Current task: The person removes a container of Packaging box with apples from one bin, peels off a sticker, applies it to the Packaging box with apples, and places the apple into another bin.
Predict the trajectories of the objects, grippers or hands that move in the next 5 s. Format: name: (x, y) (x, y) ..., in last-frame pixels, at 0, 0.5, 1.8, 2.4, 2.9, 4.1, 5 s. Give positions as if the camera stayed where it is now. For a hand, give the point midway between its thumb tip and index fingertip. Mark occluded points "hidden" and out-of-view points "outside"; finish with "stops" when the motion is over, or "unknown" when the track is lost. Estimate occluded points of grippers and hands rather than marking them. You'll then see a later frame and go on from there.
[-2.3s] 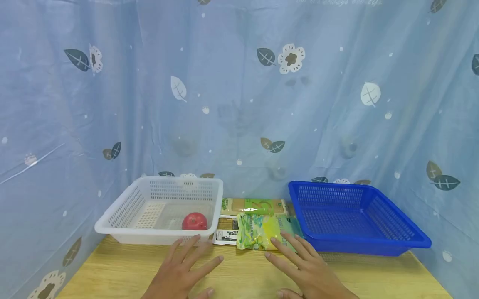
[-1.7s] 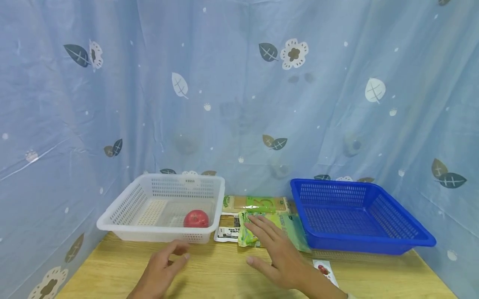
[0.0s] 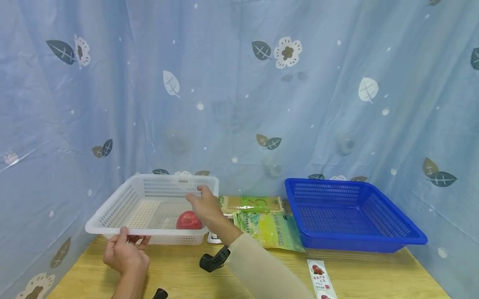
clear plastic box with red apple: (180, 217) (180, 217) (166, 215) (169, 209) (172, 201) (200, 205) (239, 221)
right hand: (193, 189) (189, 196) (183, 204) (190, 195) (194, 187) (229, 192) (268, 207)

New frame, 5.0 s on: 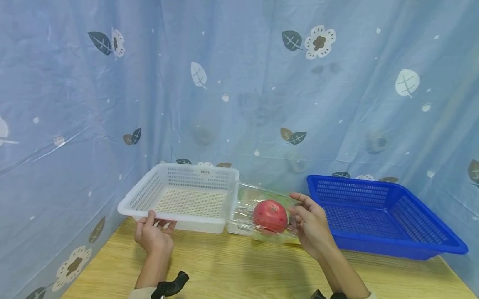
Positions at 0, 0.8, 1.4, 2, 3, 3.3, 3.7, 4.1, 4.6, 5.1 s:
clear plastic box with red apple: (263, 214) (277, 242) (275, 258) (270, 260) stops
left hand: (150, 215) (150, 214) (152, 212) (153, 212) (227, 246) (237, 250) (239, 245) stops
right hand: (291, 203) (303, 230) (299, 245) (297, 249) (318, 260) (337, 260) (346, 264) (340, 269) (337, 269) (336, 269)

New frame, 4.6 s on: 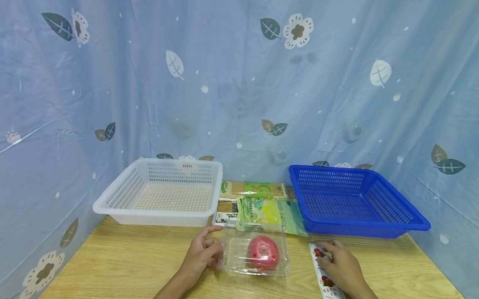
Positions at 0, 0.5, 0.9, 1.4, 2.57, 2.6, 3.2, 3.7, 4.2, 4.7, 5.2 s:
white fruit label sticker: (319, 255) (319, 255) (319, 255) (319, 254) (321, 256) (320, 255) (321, 257) (322, 256) (324, 255) (326, 254) (326, 246)

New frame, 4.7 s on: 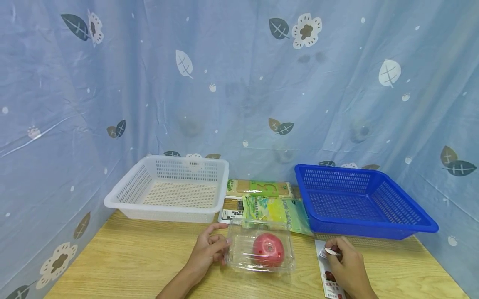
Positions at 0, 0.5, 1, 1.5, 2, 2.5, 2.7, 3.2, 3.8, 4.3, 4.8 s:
white fruit label sticker: (332, 252) (331, 245) (316, 237) (300, 234) (277, 235) (263, 236) (261, 238) stops
right hand: (331, 254) (328, 245) (315, 236) (298, 231) (276, 232) (262, 235) (258, 237) (258, 239) (258, 234) stops

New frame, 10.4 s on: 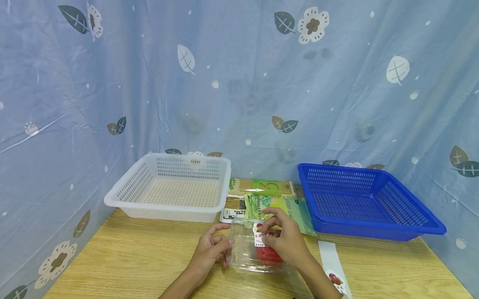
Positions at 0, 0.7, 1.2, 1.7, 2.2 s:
right hand: (263, 227) (261, 230) (266, 231) (296, 210) (382, 199)

